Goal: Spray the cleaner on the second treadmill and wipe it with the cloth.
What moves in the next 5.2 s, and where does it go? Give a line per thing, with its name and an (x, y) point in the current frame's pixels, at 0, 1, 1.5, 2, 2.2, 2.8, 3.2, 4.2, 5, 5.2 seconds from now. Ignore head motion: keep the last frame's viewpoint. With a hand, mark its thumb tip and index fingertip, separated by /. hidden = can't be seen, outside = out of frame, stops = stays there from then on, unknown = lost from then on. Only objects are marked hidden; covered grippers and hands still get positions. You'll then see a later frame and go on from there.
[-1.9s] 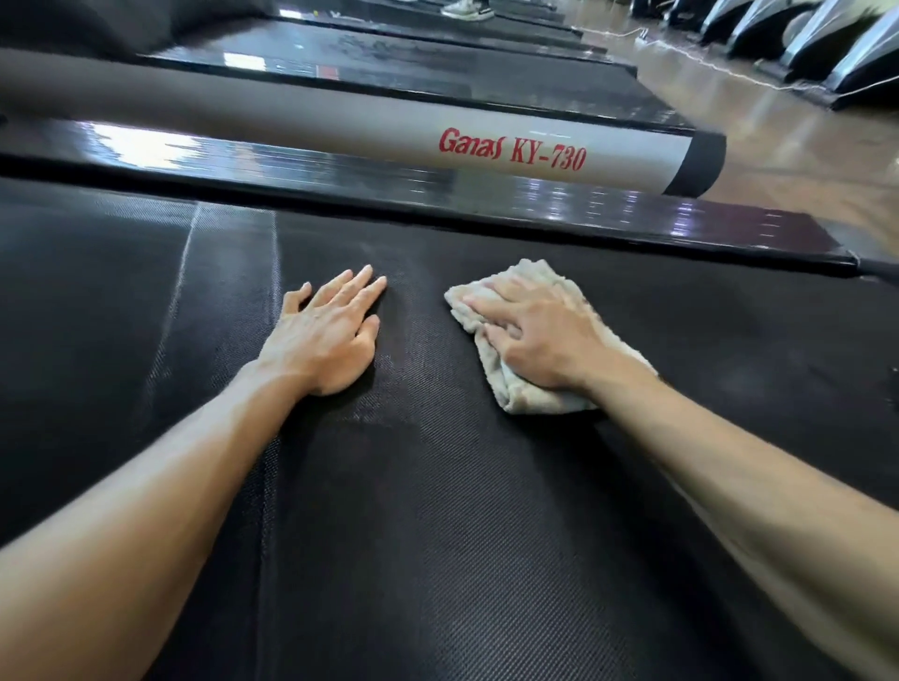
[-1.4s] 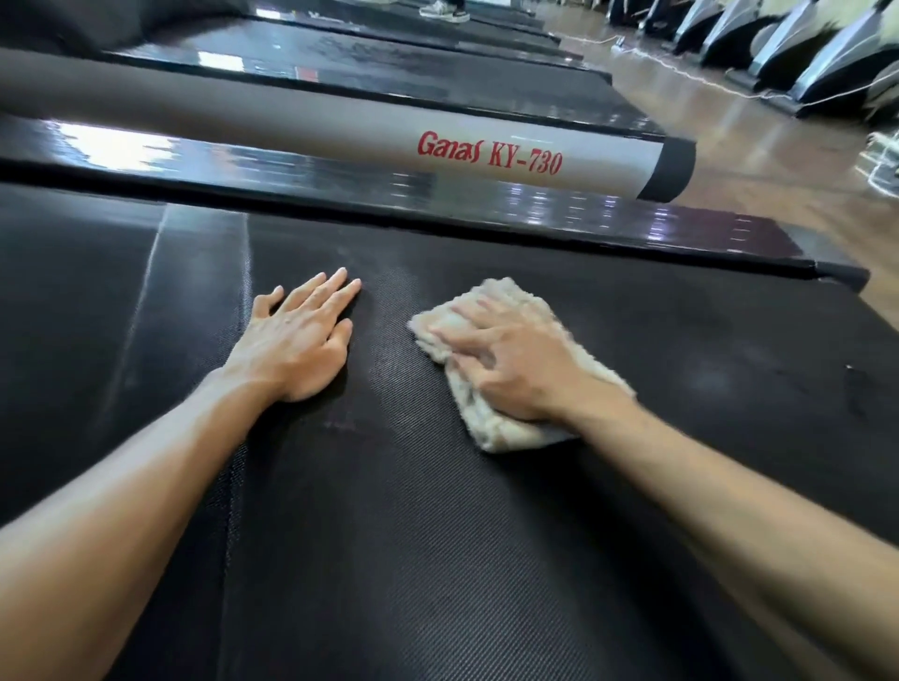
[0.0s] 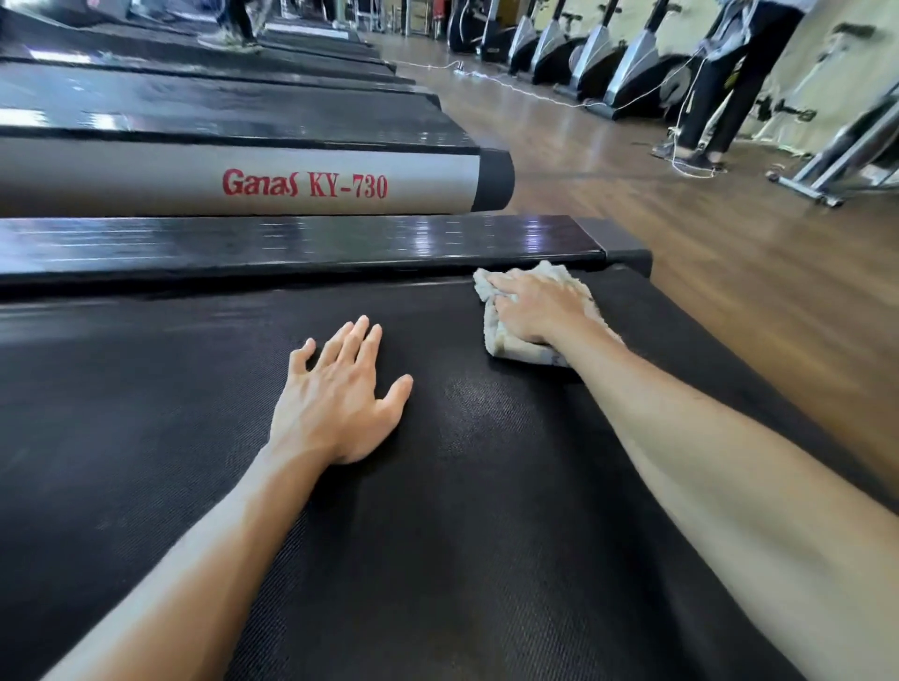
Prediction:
off-white cleaning cloth: (541, 315) (547, 339) (542, 382) (598, 444) (577, 433) (618, 481) (643, 547) outside outside outside
left hand: (405, 369)/(373, 317) (403, 370)/(371, 318) (384, 410)/(354, 350) (441, 525)/(397, 438) (442, 522)/(404, 437) (440, 519)/(402, 438) (437, 521)/(402, 440) outside/(433, 658) outside/(423, 651) outside/(424, 655)
right hand: (501, 292)/(493, 289) (506, 320)/(494, 322) (509, 371)/(489, 371) (550, 428)/(517, 417) (532, 422)/(509, 425) (563, 467)/(526, 440) (580, 526)/(534, 480) outside/(641, 616) outside/(636, 661) outside/(618, 661)

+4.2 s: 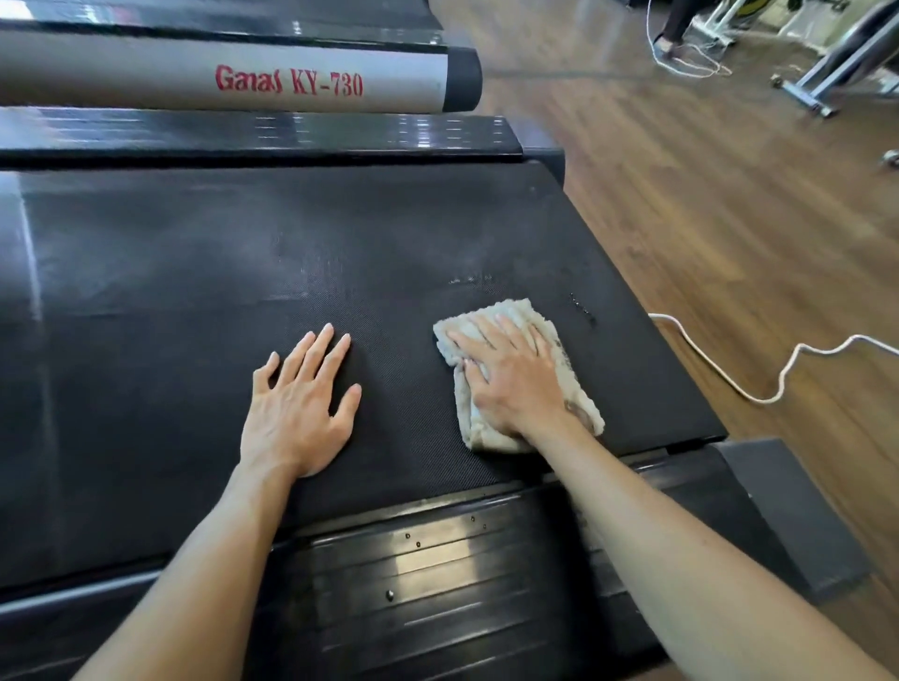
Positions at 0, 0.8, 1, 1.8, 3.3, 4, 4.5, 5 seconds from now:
off-white cleaning cloth: (514, 376) (508, 385) (493, 389) (570, 380) (573, 401) (562, 334) (536, 305) (517, 289)
left hand: (353, 385)/(343, 333) (352, 381)/(339, 331) (350, 382)/(338, 332) (475, 348)/(456, 289) (470, 349)/(447, 304) (470, 350)/(447, 305) (473, 347)/(451, 302) (432, 257)/(420, 222)
right hand: (470, 362)/(454, 336) (467, 376)/(443, 348) (448, 377)/(433, 346) (532, 363)/(529, 308) (542, 390)/(532, 340) (527, 325)/(530, 290) (505, 292)/(508, 267) (492, 277)/(490, 248)

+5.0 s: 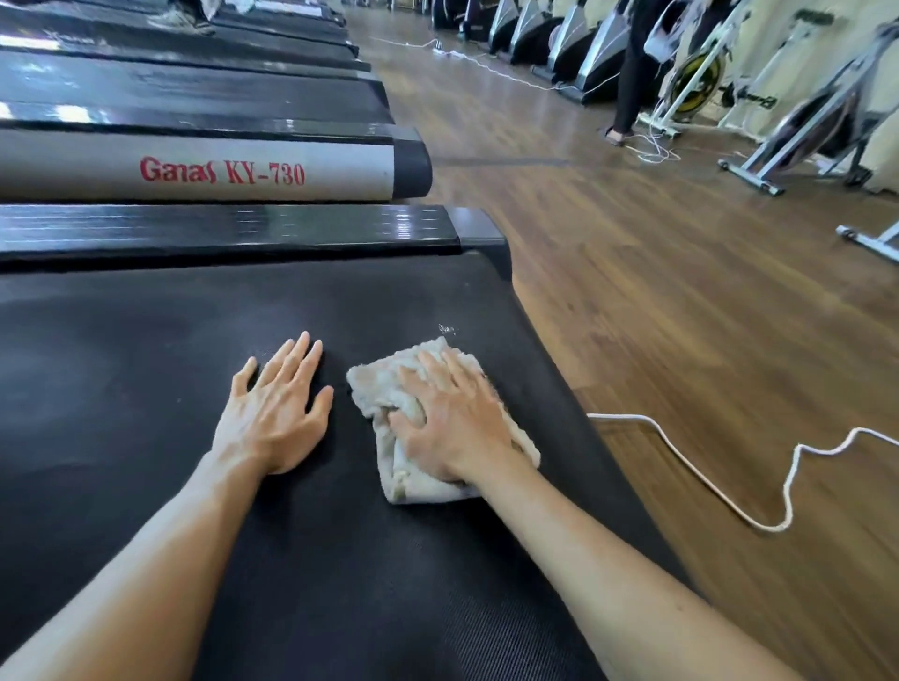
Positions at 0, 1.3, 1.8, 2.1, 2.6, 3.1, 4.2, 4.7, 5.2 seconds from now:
off-white cleaning cloth: (435, 421) (418, 321) (424, 287) (389, 300) (455, 357) (603, 593) (604, 512) (622, 546) (547, 400)
left hand: (324, 382)/(313, 336) (321, 381)/(316, 330) (323, 382)/(316, 330) (325, 381)/(317, 331) (319, 383)/(308, 340) (441, 495)/(402, 415) (457, 491)/(429, 419) stops
right hand: (398, 410)/(402, 367) (393, 309)/(395, 299) (409, 276)/(415, 278) (365, 288)/(362, 274) (423, 344)/(430, 324) (551, 572)/(561, 519) (574, 470)/(607, 430) (598, 500)/(632, 458) (543, 373)/(555, 363)

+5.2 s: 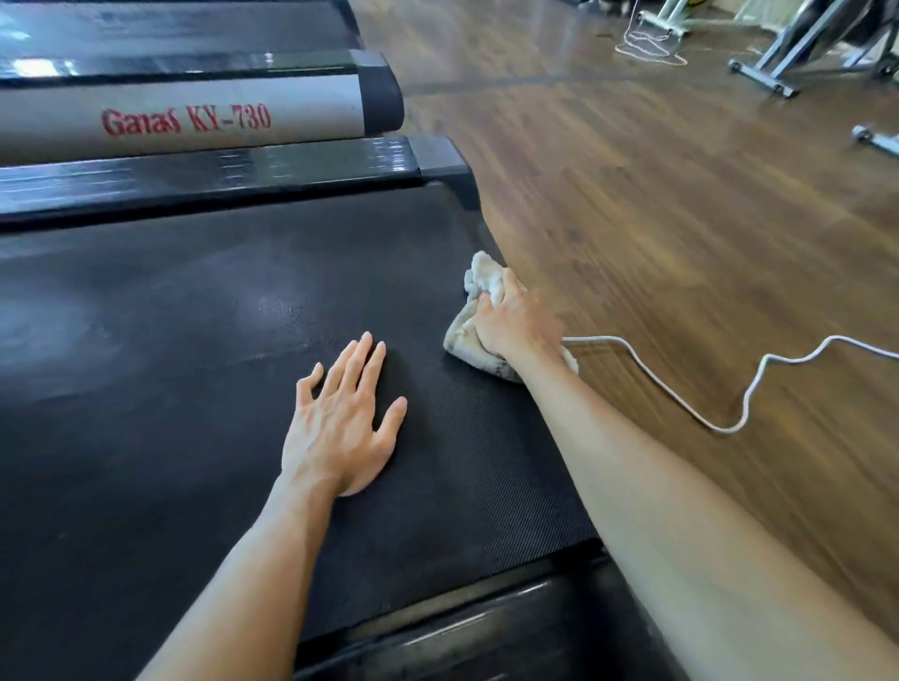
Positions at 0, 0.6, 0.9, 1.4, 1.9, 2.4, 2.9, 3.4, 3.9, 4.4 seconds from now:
off-white cleaning cloth: (497, 320) (559, 450) (493, 334) (436, 212) (484, 295) (450, 227) (423, 236) (393, 265) (376, 281) (389, 289)
left hand: (397, 396)/(379, 339) (402, 401)/(379, 342) (367, 305)/(350, 262) (367, 287)/(347, 243) (367, 287)/(346, 245) (368, 286)/(346, 243) (345, 281)/(313, 231) (237, 303)/(213, 266) (229, 304)/(214, 267) (227, 305)/(214, 269)
right hand: (489, 294)/(505, 286) (535, 405)/(564, 365) (476, 299)/(502, 272) (435, 199)/(440, 197) (478, 266)/(484, 268) (445, 208)/(453, 204) (392, 231)/(394, 206) (360, 259)/(357, 236) (341, 275)/(337, 253) (350, 282)/(351, 259)

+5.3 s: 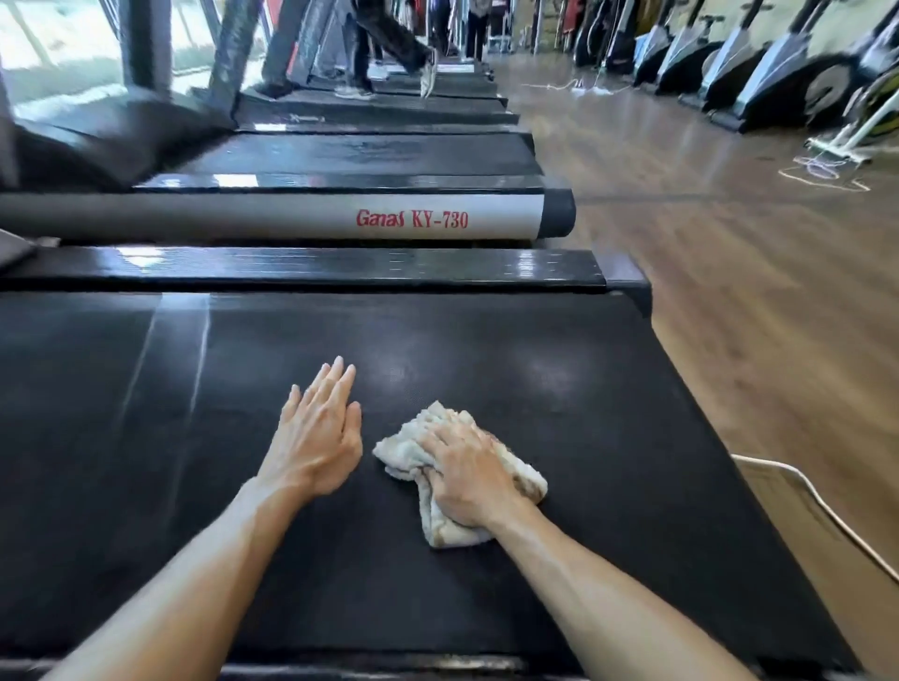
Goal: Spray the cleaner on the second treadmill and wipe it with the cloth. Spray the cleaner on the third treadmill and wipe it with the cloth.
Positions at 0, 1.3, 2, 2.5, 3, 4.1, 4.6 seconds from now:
off-white cleaning cloth: (452, 473) hidden outside outside outside hidden hidden

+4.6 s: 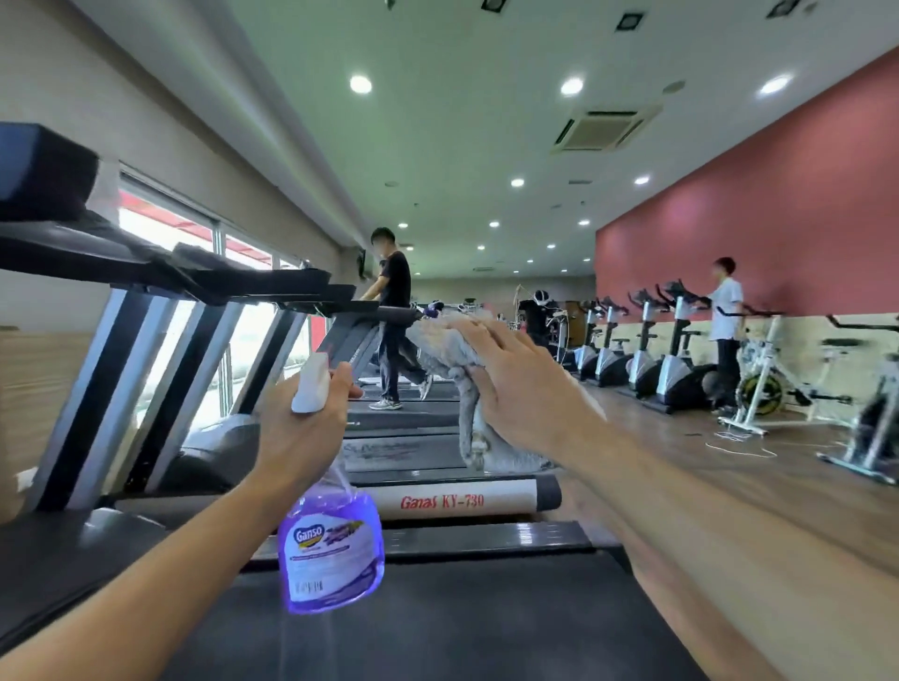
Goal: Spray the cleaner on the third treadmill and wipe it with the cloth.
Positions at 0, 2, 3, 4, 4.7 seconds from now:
off-white cleaning cloth: (486, 392) outside outside (690, 289) (579, 306)
purple spray bottle: (327, 503) (805, 209) (849, 268) (693, 252) (588, 266)
left hand: (344, 359)/(360, 389) (836, 71)/(842, 85) (832, 242)/(840, 251) (652, 280)/(655, 281) (551, 297)/(550, 303)
right hand: (478, 366)/(454, 315) outside outside (685, 283)/(671, 283) (574, 301)/(565, 302)

